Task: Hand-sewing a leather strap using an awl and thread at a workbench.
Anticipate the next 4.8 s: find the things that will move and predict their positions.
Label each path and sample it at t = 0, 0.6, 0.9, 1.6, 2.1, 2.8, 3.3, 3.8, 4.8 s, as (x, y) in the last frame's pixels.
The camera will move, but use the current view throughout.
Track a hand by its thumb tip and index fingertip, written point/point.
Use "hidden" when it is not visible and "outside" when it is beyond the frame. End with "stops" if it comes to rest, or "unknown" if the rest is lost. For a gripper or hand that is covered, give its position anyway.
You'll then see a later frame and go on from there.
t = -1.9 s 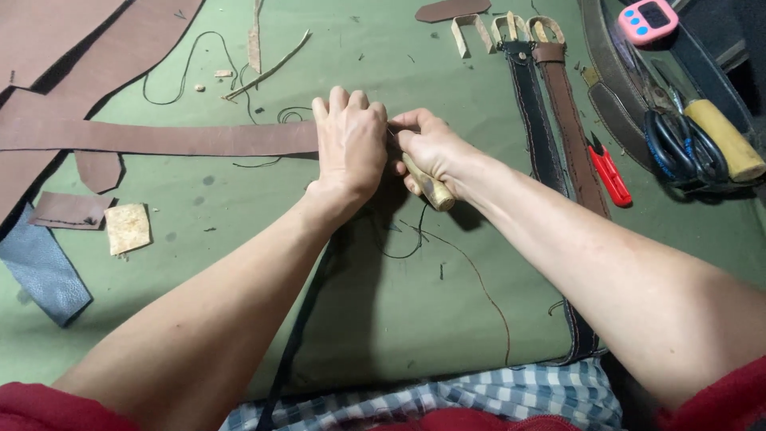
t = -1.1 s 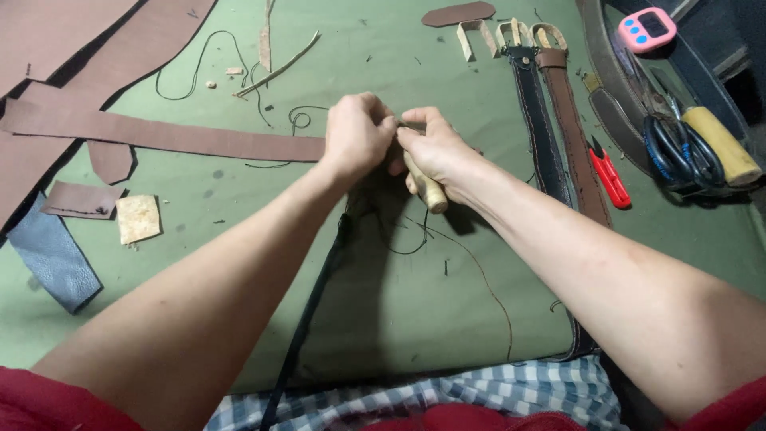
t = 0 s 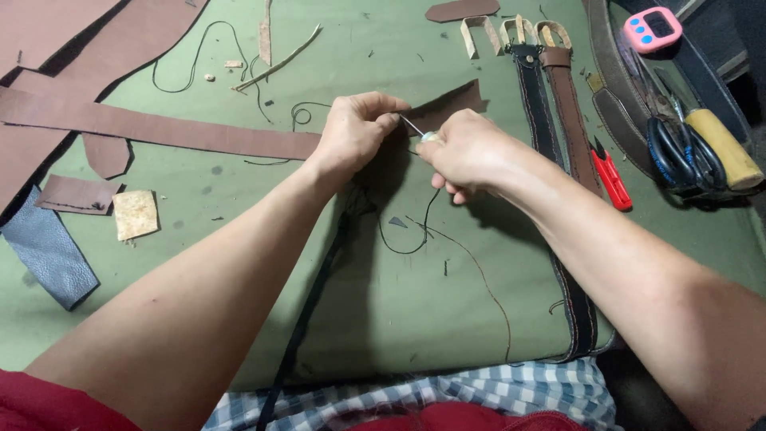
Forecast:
long brown leather strap: (243, 141) (249, 142) (248, 141) (247, 143) (251, 144) (245, 142) (240, 143) (236, 142) (296, 142)
wooden-handled awl: (433, 144) (421, 154) (442, 156) (419, 183) (429, 155) (425, 167) (424, 157) (425, 140) (443, 152)
black sewing thread: (426, 220) (426, 220) (426, 220) (426, 220) (426, 220) (426, 220) (426, 220) (426, 220) (330, 62)
left hand: (397, 119)/(410, 106) (387, 125)/(403, 115) (387, 121)/(403, 114) (394, 114)/(406, 100) (410, 112)/(411, 112) (391, 113)/(401, 113) (383, 112)/(391, 109) (385, 101)/(383, 96) (306, 80)/(329, 64)
right hand: (424, 151)/(428, 171) (414, 144)/(411, 171) (415, 123)/(427, 134) (405, 138)/(400, 167) (419, 146)/(418, 175) (396, 133)/(402, 150) (385, 124)/(395, 139) (411, 108)/(420, 97) (441, 154)/(432, 99)

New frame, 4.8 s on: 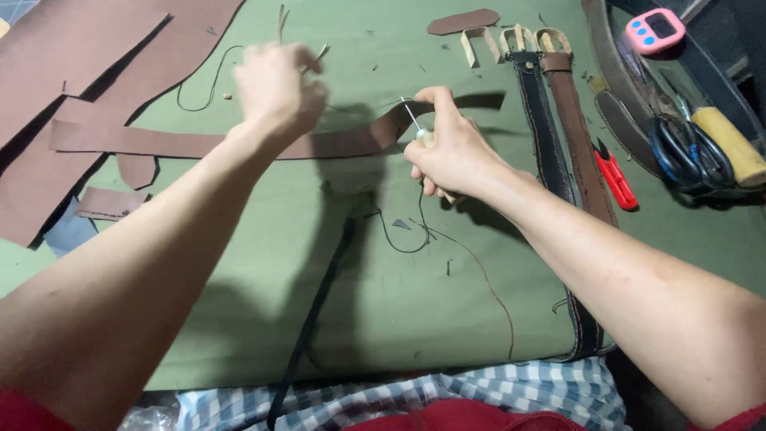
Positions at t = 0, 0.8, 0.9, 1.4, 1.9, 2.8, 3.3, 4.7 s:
long brown leather strap: (293, 146) (241, 145) (239, 144) (298, 147) (303, 145) (257, 149) stops
wooden-handled awl: (430, 151) (418, 148) (420, 147) (419, 146) (420, 145) (422, 158) (421, 170) (441, 140)
black sewing thread: (317, 72) (381, 100) (386, 100) (384, 96) (394, 95) (390, 106) (392, 102) (384, 104)
left hand: (304, 91)/(326, 75) (385, 101)/(383, 116) (383, 99)/(380, 111) (386, 89)/(375, 99) (396, 93)/(385, 98) (398, 113)/(395, 112) (390, 112)/(393, 111) (387, 110)/(393, 109)
right hand: (426, 151)/(418, 102) (404, 139)/(403, 109) (405, 138)/(403, 109) (406, 140)/(404, 112) (407, 140)/(405, 110) (408, 136)/(420, 98) (404, 130)/(405, 115) (413, 116)/(426, 112)

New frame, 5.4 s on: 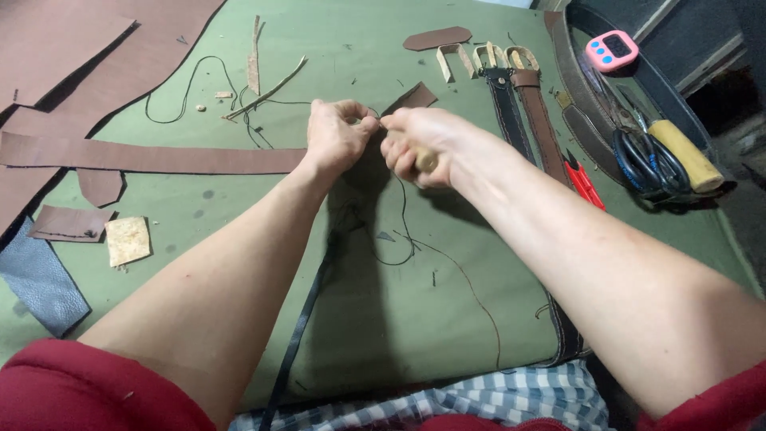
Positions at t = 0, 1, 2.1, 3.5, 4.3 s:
wooden-handled awl: (419, 156) (424, 160) (417, 165) (414, 172) (448, 171)
black sewing thread: (375, 115) (372, 117) (377, 117) (384, 113) (401, 172)
right hand: (387, 122)/(385, 141) (396, 131)/(398, 139) (385, 134)/(392, 117) (394, 137)/(400, 105) (417, 140)/(427, 108)

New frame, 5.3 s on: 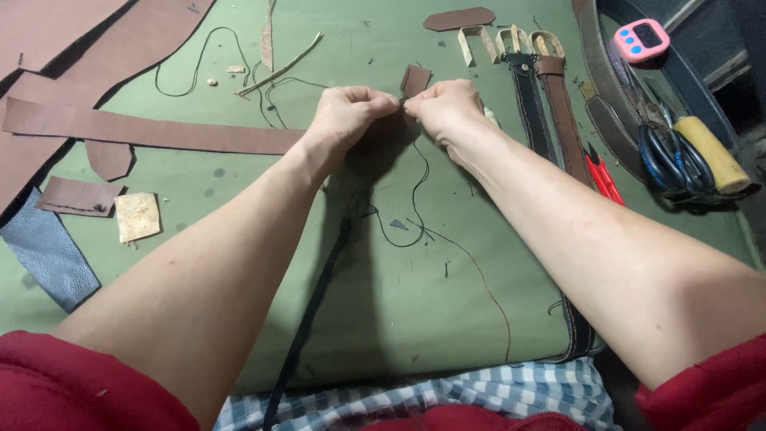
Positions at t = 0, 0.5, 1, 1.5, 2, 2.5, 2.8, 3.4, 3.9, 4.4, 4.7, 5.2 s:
right hand: (406, 107)/(408, 112) (419, 98)/(416, 112) (409, 105)/(415, 110) (417, 108)/(424, 109) (411, 111)/(415, 111) (414, 113)/(416, 113) (414, 116)/(415, 116) (418, 120)/(416, 117) (423, 122)/(418, 117) (400, 84)/(410, 101) (411, 105)/(410, 106) (408, 105)/(409, 104)

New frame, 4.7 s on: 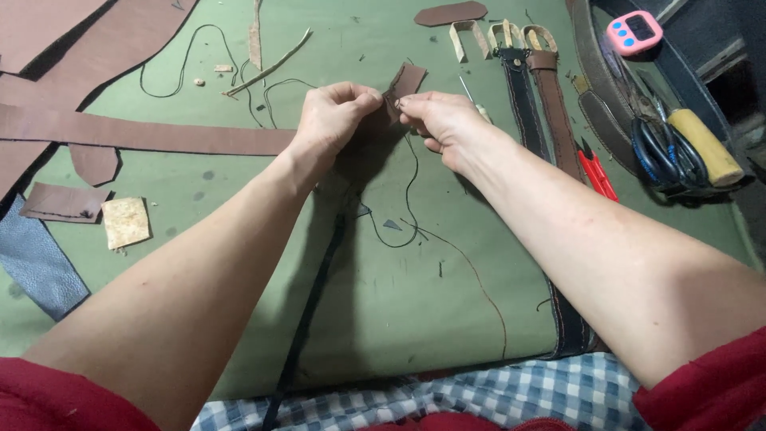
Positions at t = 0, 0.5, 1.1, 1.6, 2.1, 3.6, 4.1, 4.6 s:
long brown leather strap: (227, 140) (231, 139) (232, 139) (234, 141) (233, 141) (234, 143) (209, 144) (294, 154)
black sewing thread: (407, 134) (406, 136) (406, 141) (412, 144) (411, 146) (405, 105) (408, 87) (406, 108)
left hand: (380, 101)/(381, 102) (394, 101)/(379, 101) (396, 106)/(382, 107) (392, 116)/(388, 116) (393, 105)/(395, 111) (389, 112)/(380, 129) (389, 93)/(383, 101) (379, 91)/(386, 100)
right hand: (403, 103)/(402, 104) (399, 103)/(400, 102) (397, 108)/(398, 104) (398, 112)/(400, 112) (407, 120)/(411, 108) (672, 239)/(657, 247) (453, 83)/(424, 128) (423, 106)/(430, 106)

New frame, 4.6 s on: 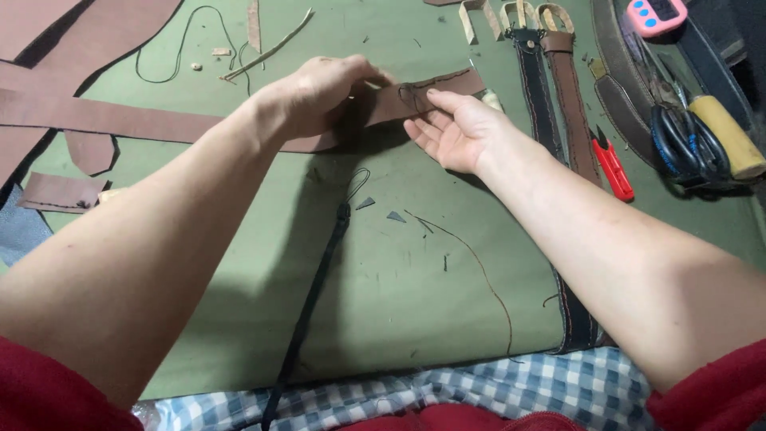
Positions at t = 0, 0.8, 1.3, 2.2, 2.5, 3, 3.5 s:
long brown leather strap: (293, 144) (295, 145) (303, 154) (277, 153) (272, 153) stops
black sewing thread: (409, 96) (407, 96) (424, 90) (353, 103) (337, 107) (303, 95) (423, 108)
left hand: (382, 77)/(388, 87) (382, 102)/(395, 110) (404, 97)/(409, 102) (331, 98)/(333, 116) (304, 107)/(316, 123) (420, 99)/(426, 85) (414, 103)/(427, 97)
right hand: (428, 93)/(436, 92) (431, 95)/(425, 94) (446, 88)/(437, 91) (449, 100)/(441, 89) (445, 100)/(454, 97) (445, 88)/(435, 90) (450, 94)/(439, 89)

